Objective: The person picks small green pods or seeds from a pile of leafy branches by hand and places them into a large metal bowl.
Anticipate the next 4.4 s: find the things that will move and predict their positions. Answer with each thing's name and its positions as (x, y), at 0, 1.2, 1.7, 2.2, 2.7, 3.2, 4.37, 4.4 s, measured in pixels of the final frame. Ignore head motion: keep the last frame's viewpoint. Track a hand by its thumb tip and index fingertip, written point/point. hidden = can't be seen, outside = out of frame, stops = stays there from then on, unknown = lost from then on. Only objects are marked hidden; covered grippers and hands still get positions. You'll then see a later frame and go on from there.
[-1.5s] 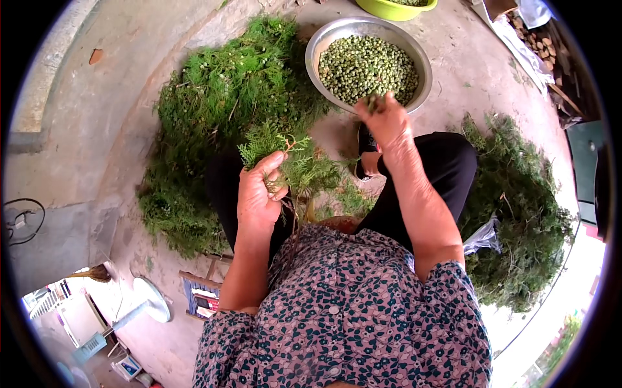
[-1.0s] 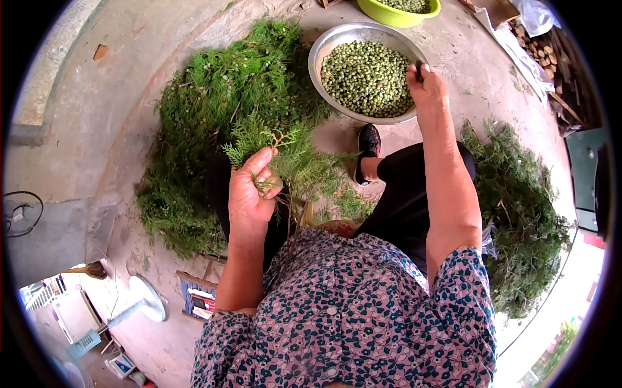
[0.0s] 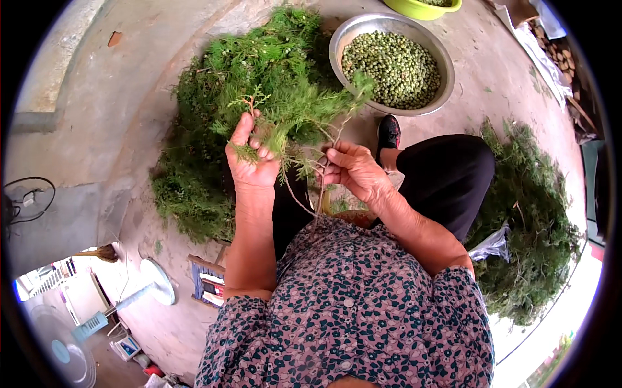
left hand: (243, 117)/(253, 116) (288, 102)/(292, 96) (298, 54)/(306, 53) (304, 38)/(311, 37) (311, 35)/(316, 37) (314, 37)/(315, 37) (335, 37)/(338, 34) (329, 35)/(331, 33)
right hand: (330, 149)/(324, 150) (540, 173)/(543, 168) (445, 133)/(441, 128) (412, 97)/(410, 95) (398, 79)/(398, 76) (398, 57)/(395, 58) (376, 105)/(374, 105) (380, 103)/(378, 103)

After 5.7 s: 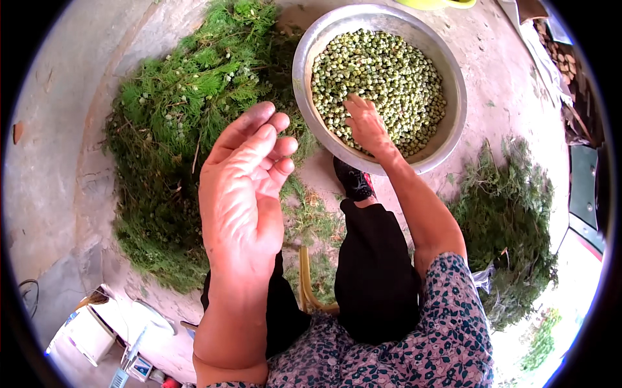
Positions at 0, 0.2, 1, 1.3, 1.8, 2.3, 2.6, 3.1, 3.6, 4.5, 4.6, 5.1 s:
small green pod: hidden hidden hidden hidden (370, 72) (357, 131) (362, 145) (380, 102) hidden hidden hidden hidden
left hand: (269, 126)/(268, 109) (276, 128)/(277, 110) (274, 131)/(272, 114) (282, 137)/(282, 118) (285, 131)/(287, 115) (354, 141)/(348, 120) (354, 133)/(357, 125) (353, 104)/(356, 91) (327, 111)/(335, 108) (347, 135)/(352, 129) (348, 133)/(353, 128) (340, 140)/(348, 135)
right hand: (350, 118)/(347, 109) (341, 106)/(336, 96) (351, 150)/(348, 144) (359, 87)/(358, 77) (376, 75)/(369, 67) (394, 153)/(374, 128) (419, 163)/(388, 128) (347, 199)/(335, 183) (379, 145)/(393, 136) (371, 72)/(397, 73) (364, 67)/(390, 64) (364, 106)/(387, 104)

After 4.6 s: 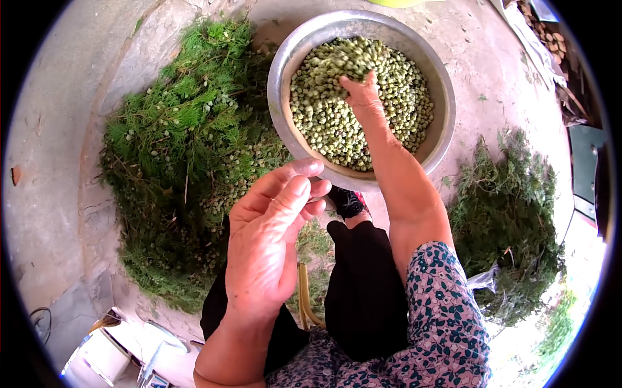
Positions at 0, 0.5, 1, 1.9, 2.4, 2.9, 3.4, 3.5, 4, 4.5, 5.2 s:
small green leafy sprig: hidden hidden hidden (306, 160) (319, 201) hidden hidden hidden hidden hidden hidden
left hand: (302, 177)/(312, 165) (295, 184)/(307, 174) (292, 187)/(305, 174) (317, 166)/(317, 162) (315, 174)/(309, 152) (283, 161)/(284, 146) (273, 164)/(276, 151) (270, 165)/(273, 151) (248, 164)/(253, 150) (244, 166)/(248, 151) (263, 174)/(263, 153)
right hand: (340, 79)/(369, 70) (346, 119)/(370, 113) (336, 77)/(345, 67) (347, 194)/(331, 161) (334, 207)/(332, 200) (347, 188)/(342, 181) (348, 124)/(342, 113) (338, 137)/(335, 131) (346, 135)/(345, 137) (334, 141)/(330, 139) (328, 162)/(327, 163)

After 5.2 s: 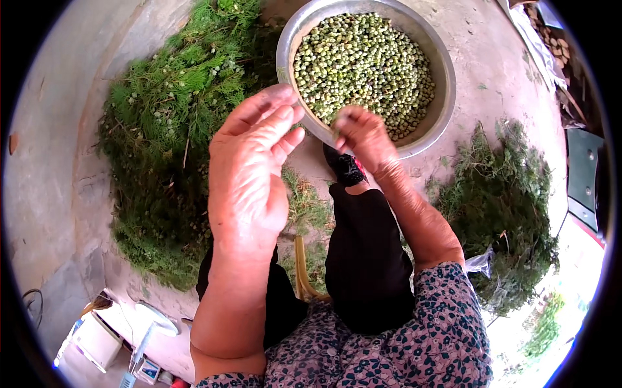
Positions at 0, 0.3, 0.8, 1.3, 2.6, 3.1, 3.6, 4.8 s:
green pod with stem: hidden hidden hidden hidden (375, 138) (381, 114) hidden hidden
left hand: (285, 107)/(284, 91) (268, 103)/(271, 94) (270, 103)/(277, 94) (279, 103)/(289, 94) (350, 92)/(356, 94) (378, 118)/(377, 120) (321, 91)/(318, 75) (306, 101)/(313, 93)
right hand: (336, 123)/(335, 125) (331, 138)/(328, 136) (325, 106)/(323, 105) (350, 89)/(348, 80) (386, 124)/(376, 116) (385, 112)/(381, 112) (328, 164)/(325, 161) (391, 101)/(383, 95)

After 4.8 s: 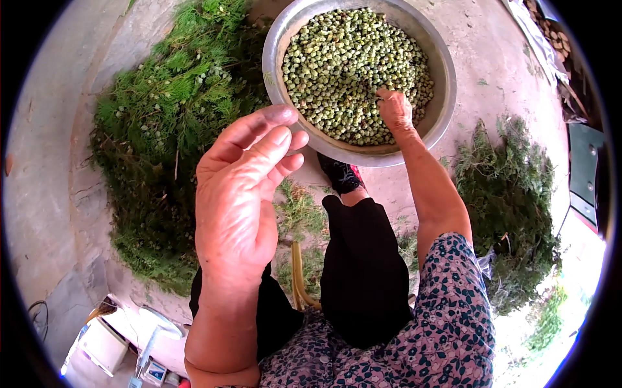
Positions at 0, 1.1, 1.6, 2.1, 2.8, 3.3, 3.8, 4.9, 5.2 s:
small green pod: hidden hidden hidden hidden hidden hidden hidden (399, 71) (339, 127)
left hand: (277, 126)/(287, 113) (379, 153)/(371, 115) (323, 94)/(312, 72) (294, 107)/(301, 99) (311, 111)/(318, 104) (328, 118)/(331, 108) (312, 117)/(318, 106) (296, 128)/(304, 116) (336, 137)/(334, 124)
right hand: (385, 101)/(377, 95) (387, 126)/(387, 126) (326, 187)/(316, 183) (371, 116)/(376, 111) (378, 114)/(377, 114) (385, 112)/(384, 114) (366, 121)/(366, 119) (405, 70)/(403, 69) (351, 121)/(353, 114)

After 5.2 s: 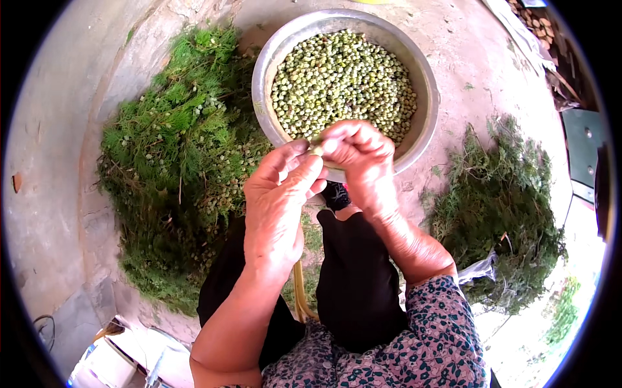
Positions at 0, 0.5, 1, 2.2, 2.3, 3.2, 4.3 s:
left hand: (311, 159)/(311, 147) (303, 146)/(302, 128) (271, 142)/(275, 134) (280, 181)/(288, 166) (280, 181)/(288, 166) (290, 184)/(297, 168) (294, 191)/(302, 170)
right hand: (328, 142)/(329, 136) (308, 181)/(308, 174) (373, 139)/(398, 127) (314, 157)/(303, 141) (316, 145)/(304, 132) (353, 68)/(347, 50) (326, 82)/(326, 80)

